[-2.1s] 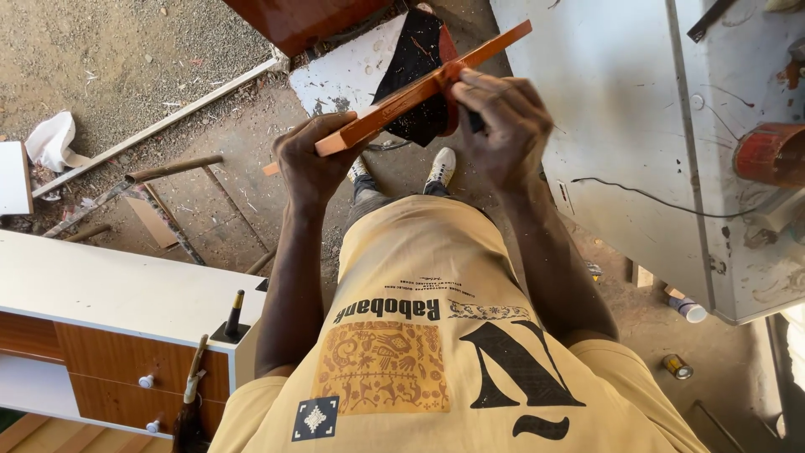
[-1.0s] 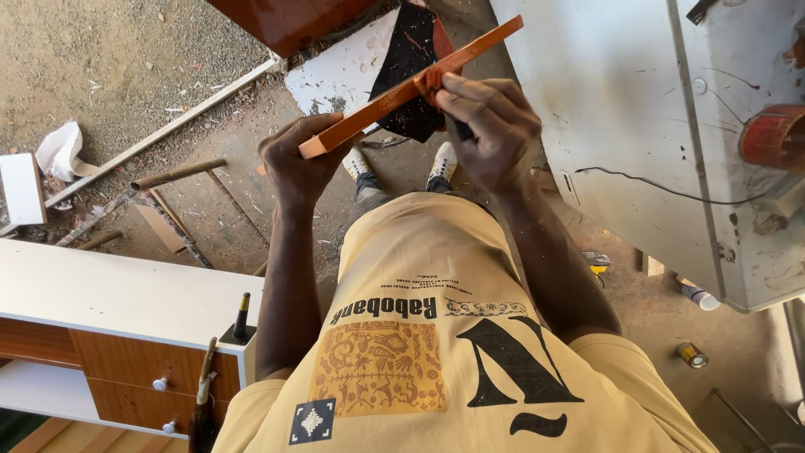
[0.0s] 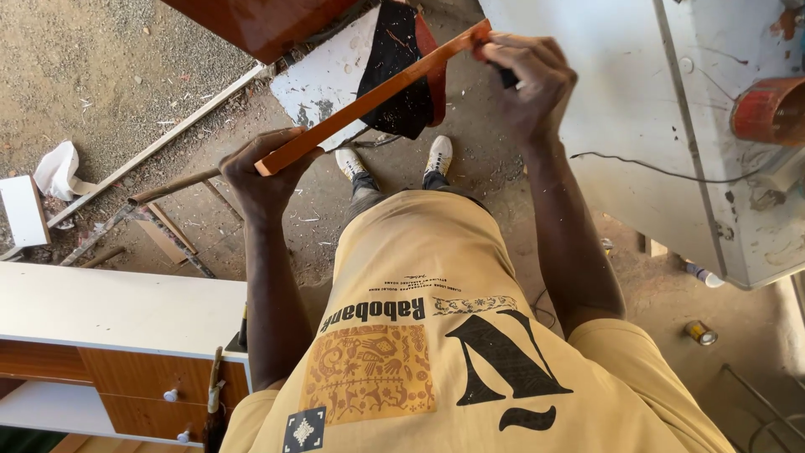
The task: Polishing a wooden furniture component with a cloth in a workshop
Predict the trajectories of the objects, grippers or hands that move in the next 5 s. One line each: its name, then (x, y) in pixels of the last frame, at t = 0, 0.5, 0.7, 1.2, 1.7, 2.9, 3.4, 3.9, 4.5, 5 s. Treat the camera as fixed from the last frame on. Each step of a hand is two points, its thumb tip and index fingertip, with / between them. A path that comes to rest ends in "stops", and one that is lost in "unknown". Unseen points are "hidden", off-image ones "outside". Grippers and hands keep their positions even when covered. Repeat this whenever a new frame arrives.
glossy brown wooden panel: (375, 98) (374, 97) (375, 97) (371, 101) (373, 101) (372, 100) (371, 100) (359, 114) (332, 127) (347, 106)
orange-stained polishing cloth: (479, 43) (447, 55) (450, 54) (483, 39) (509, 26) (504, 31) (500, 36) (491, 53) (481, 49) (519, 62)
left hand: (323, 149)/(298, 132) (321, 148)/(298, 131) (320, 148)/(297, 131) (319, 150)/(296, 133) (319, 152)/(296, 136) (317, 153)/(293, 135) (316, 152)/(292, 136) (303, 162)/(280, 144) (289, 167)/(270, 153) (303, 157)/(277, 140)
right hand: (482, 55)/(484, 49) (456, 70)/(453, 67) (454, 68)/(452, 65) (489, 51)/(486, 45) (516, 33)/(510, 29) (507, 41)/(510, 32) (509, 47)/(504, 38) (482, 36)/(488, 47) (488, 46)/(485, 45) (521, 75)/(529, 59)

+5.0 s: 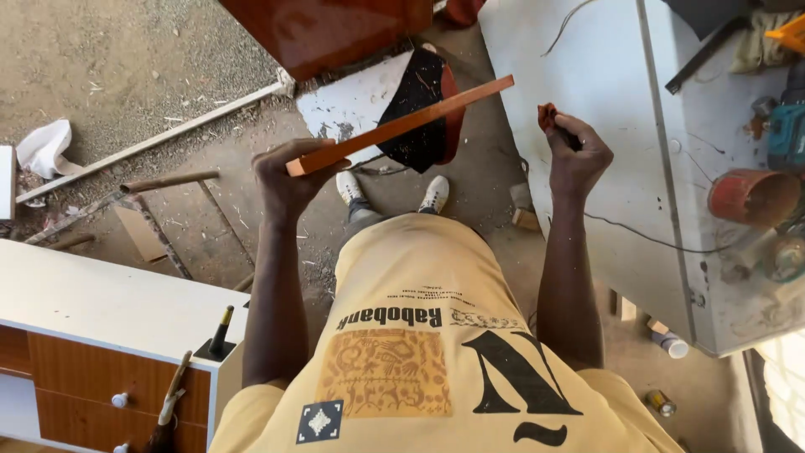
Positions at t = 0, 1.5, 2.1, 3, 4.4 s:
glossy brown wooden panel: (400, 126) (491, 65) (439, 72) (352, 98) (382, 74)
orange-stained polishing cloth: (547, 117) (450, 189) (510, 176) (493, 137) (417, 127)
left hand: (349, 165)/(331, 144) (486, 114)/(463, 102) (393, 118)/(382, 119) (224, 149)/(222, 125) (240, 126)/(129, 5)
right hand: (546, 128)/(556, 116) (434, 178)/(447, 160) (497, 155)/(502, 154) (489, 86)/(494, 62) (401, 79)/(421, 47)

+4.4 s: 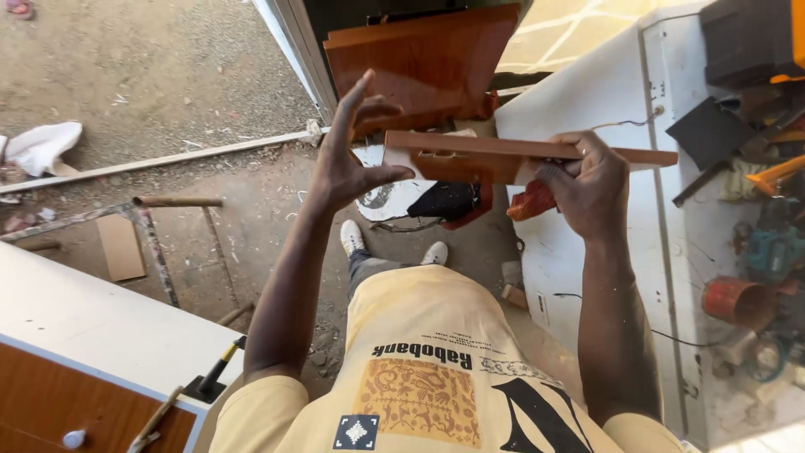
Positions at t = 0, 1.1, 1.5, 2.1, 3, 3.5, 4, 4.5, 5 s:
glossy brown wooden panel: (509, 157) (490, 171) (506, 180) (556, 193) (538, 218) (525, 213) stops
orange-stained polishing cloth: (531, 201) (516, 209) (531, 217) (626, 249) (781, 327) (790, 327) (771, 331) (796, 336) (774, 324)
left hand: (410, 177)/(366, 78) (440, 169)/(422, 123) (471, 179)/(463, 138) (512, 188)/(500, 151) (511, 226)/(491, 201) (491, 218)/(485, 204) (485, 219)/(477, 200) stops
right hand: (527, 163)/(547, 145) (511, 180)/(521, 168) (536, 190)/(542, 170) (634, 260)/(642, 254) (779, 325)/(789, 322) (794, 330)/(804, 328) (776, 330)/(778, 332) outside (780, 328)/(787, 331)

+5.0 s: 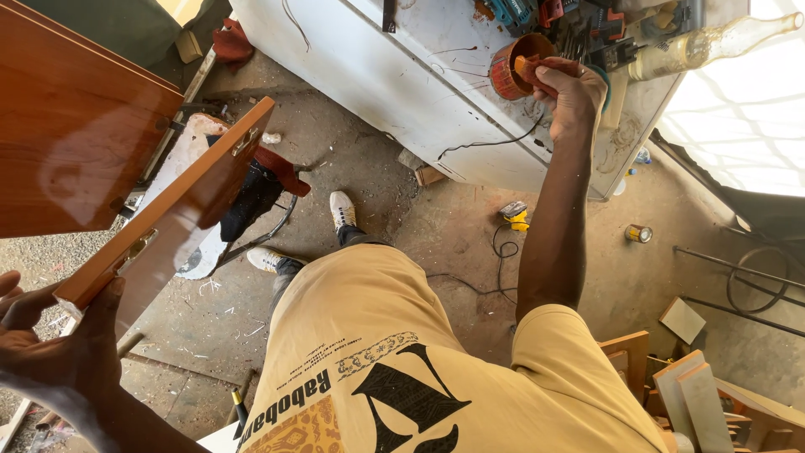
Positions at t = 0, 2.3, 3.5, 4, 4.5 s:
glossy brown wooden panel: (170, 220) (67, 275) (37, 317) (29, 320) (38, 310)
orange-stained polishing cloth: (531, 70) (488, 80) outside outside (30, 279)
left hand: (121, 277)/(66, 295) (75, 305)/outside (61, 305)/outside (48, 311)/outside (56, 315)/outside
right hand: (538, 71)/(545, 68) (501, 39)/(483, 18) (4, 333)/outside (14, 328)/outside (48, 278)/(47, 284)

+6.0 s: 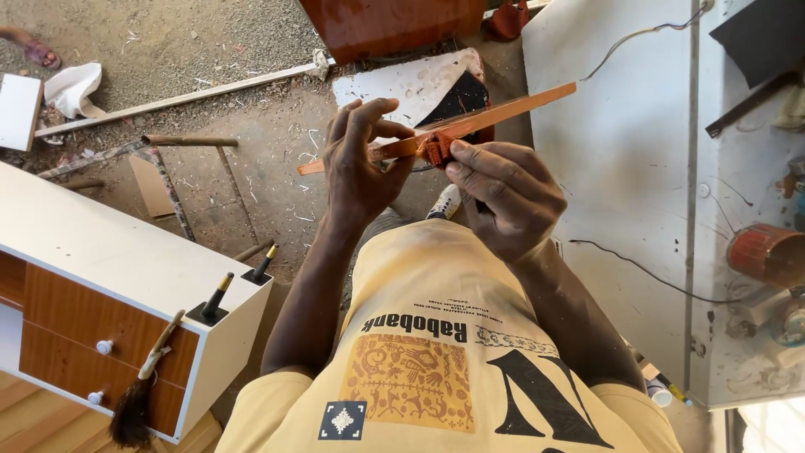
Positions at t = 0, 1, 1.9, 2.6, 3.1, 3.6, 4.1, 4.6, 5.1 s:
glossy brown wooden panel: (447, 130) (451, 120) (460, 123) (476, 120) stops
orange-stained polishing cloth: (436, 148) (469, 121) (493, 116) (495, 121) (520, 109) (512, 108) (484, 124) (528, 110) (519, 116)
right hand: (451, 164)/(442, 172) (479, 133)/(472, 137) (499, 129)/(495, 131) (501, 132)/(496, 135) (524, 117)/(524, 119) (525, 122)/(516, 120) (495, 139)/(490, 142) (531, 120)/(531, 122) (526, 125)/(517, 125)

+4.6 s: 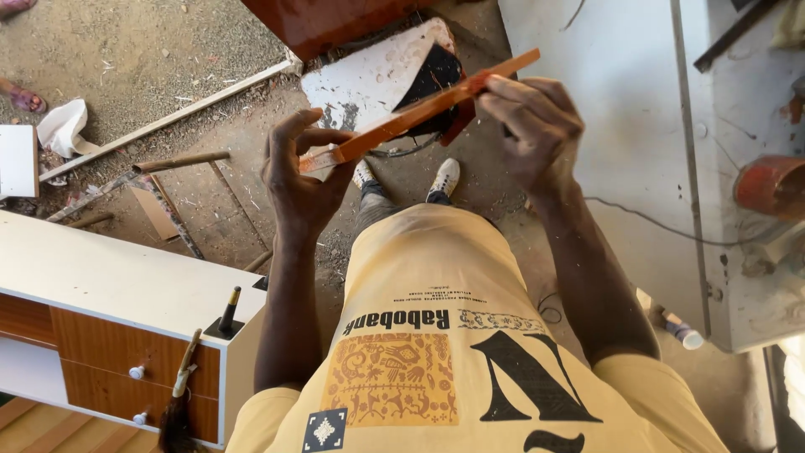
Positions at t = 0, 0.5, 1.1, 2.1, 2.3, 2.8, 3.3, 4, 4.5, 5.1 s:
glossy brown wooden panel: (423, 111) (423, 112) (421, 114) (408, 121) (411, 117) (415, 114) (416, 112) (406, 116) stops
orange-stained polishing cloth: (478, 86) (470, 94) (466, 89) (509, 86) (497, 93) (506, 85) (528, 77) (522, 76) (519, 77) (535, 74)
left hand: (356, 143)/(319, 119) (359, 145)/(318, 120) (363, 151)/(320, 120) (345, 157)/(306, 135) (348, 149)/(307, 129) (351, 145)/(311, 123) (348, 144)/(311, 118) (345, 143)/(304, 118) (344, 144)/(303, 119) (342, 146)/(299, 124)
right hand: (484, 96)/(482, 98) (480, 101)/(470, 103) (476, 102)/(470, 105) (521, 70)/(518, 71) (506, 73)/(503, 74) (516, 67)/(517, 63) (546, 63)/(546, 55) (538, 59)/(538, 50) (534, 64)/(531, 56) (553, 62)/(547, 56)

